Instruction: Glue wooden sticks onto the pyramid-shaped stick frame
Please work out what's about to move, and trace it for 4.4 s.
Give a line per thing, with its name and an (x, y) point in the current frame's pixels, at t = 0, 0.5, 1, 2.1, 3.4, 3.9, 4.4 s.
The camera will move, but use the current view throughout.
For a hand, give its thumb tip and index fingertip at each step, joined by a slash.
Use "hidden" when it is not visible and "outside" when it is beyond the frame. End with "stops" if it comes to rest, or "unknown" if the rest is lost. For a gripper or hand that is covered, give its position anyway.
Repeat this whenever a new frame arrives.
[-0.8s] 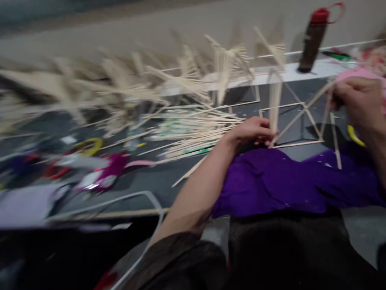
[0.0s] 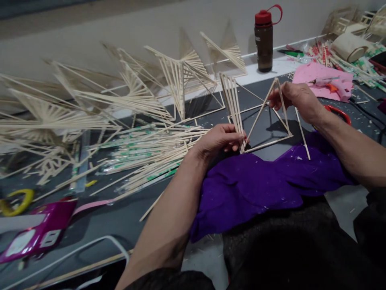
pyramid-shaped stick frame: (258, 115) (261, 115) (259, 115) (258, 115) (247, 108) (242, 101) (244, 105)
left hand: (248, 139)/(246, 140) (253, 138)/(250, 138) (256, 139)/(253, 138) (254, 138)/(252, 137) (253, 130)/(249, 130) (249, 125)/(244, 125) (254, 129)/(249, 128)
right hand: (279, 80)/(269, 101) (268, 113)/(269, 114) (263, 109)/(268, 113) (264, 108)/(269, 114) (262, 125)/(259, 126) (260, 131)/(259, 136) (257, 135)/(256, 142)

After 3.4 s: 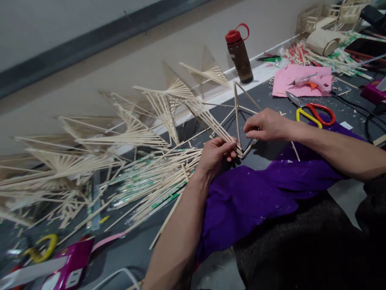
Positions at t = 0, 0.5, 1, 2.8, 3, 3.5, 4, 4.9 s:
pyramid-shaped stick frame: (230, 122) (222, 119) (228, 120) (232, 120) (227, 120) stops
pink hot glue gun: (310, 81) (310, 81) (310, 81) (313, 36) (293, 72) (269, 118) (266, 125) (259, 129)
right hand: (248, 136)/(246, 136) (243, 145)/(244, 149) (246, 146)/(247, 152) (317, 55)/(313, 61) (300, 89)/(300, 87) (274, 134)/(277, 124) (273, 138)/(265, 132) (271, 139)/(264, 135)

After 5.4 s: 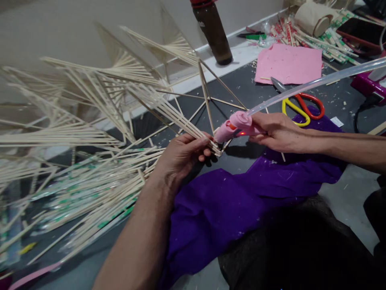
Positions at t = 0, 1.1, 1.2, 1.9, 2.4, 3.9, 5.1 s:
pyramid-shaped stick frame: (196, 113) (196, 112) (196, 112) (196, 112) (196, 112) (209, 117) (196, 114)
pink hot glue gun: (236, 126) (237, 125) (237, 125) (237, 125) (237, 124) (246, 128) (240, 125)
right hand: (253, 137)/(245, 131) (255, 136)/(243, 128) (255, 136)/(243, 128) (254, 136)/(244, 129) (254, 136)/(243, 128) (256, 142)/(256, 143) (253, 138)/(250, 130)

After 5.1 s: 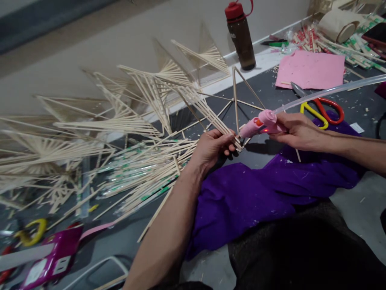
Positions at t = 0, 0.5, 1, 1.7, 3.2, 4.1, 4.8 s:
left hand: (238, 136)/(235, 136) (238, 136)/(234, 136) (239, 136)/(234, 136) (239, 136)/(235, 137) (240, 136)/(236, 137) (239, 135)/(235, 136) (226, 121)/(222, 123)

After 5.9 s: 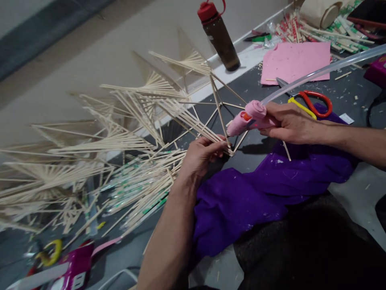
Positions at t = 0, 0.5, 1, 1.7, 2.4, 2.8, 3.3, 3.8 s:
pyramid-shaped stick frame: (210, 118) (211, 118) (210, 119) (224, 132) stops
pink hot glue gun: (249, 118) (249, 118) (251, 118) (276, 56) (238, 53) (231, 66) (232, 74) (232, 75)
left hand: (229, 144)/(226, 141) (230, 144)/(226, 141) (208, 126)/(204, 125) (205, 129)/(205, 126) (197, 114)/(197, 113) (202, 111)/(203, 109) (200, 109)/(199, 107) (201, 112)/(201, 112)
right hand: (262, 131)/(253, 121) (262, 132)/(255, 121) (264, 130)/(255, 120) (273, 93)/(268, 78) (240, 83)/(239, 71) (231, 83)/(235, 81) (233, 92)/(238, 88) (231, 92)/(236, 86)

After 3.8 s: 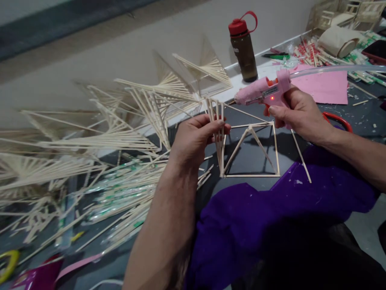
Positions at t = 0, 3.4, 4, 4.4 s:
pink hot glue gun: (267, 93) hidden (329, 85) (327, 85)
left hand: (227, 123)/(225, 122) (221, 157)/(222, 152) (226, 162)/(222, 150) (232, 169)/(227, 155)

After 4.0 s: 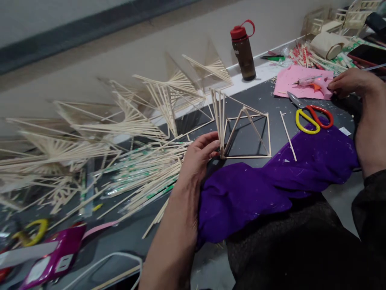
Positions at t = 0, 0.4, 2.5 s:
pyramid-shaped stick frame: (239, 130) (240, 130) (220, 142)
single wooden stick: (288, 136) (288, 136) (193, 112)
left hand: (223, 143)/(221, 136) (228, 150)/(225, 140) (216, 144)/(226, 138)
right hand: (329, 89)/(328, 90) (328, 90)/(328, 88) (212, 78)/(217, 65)

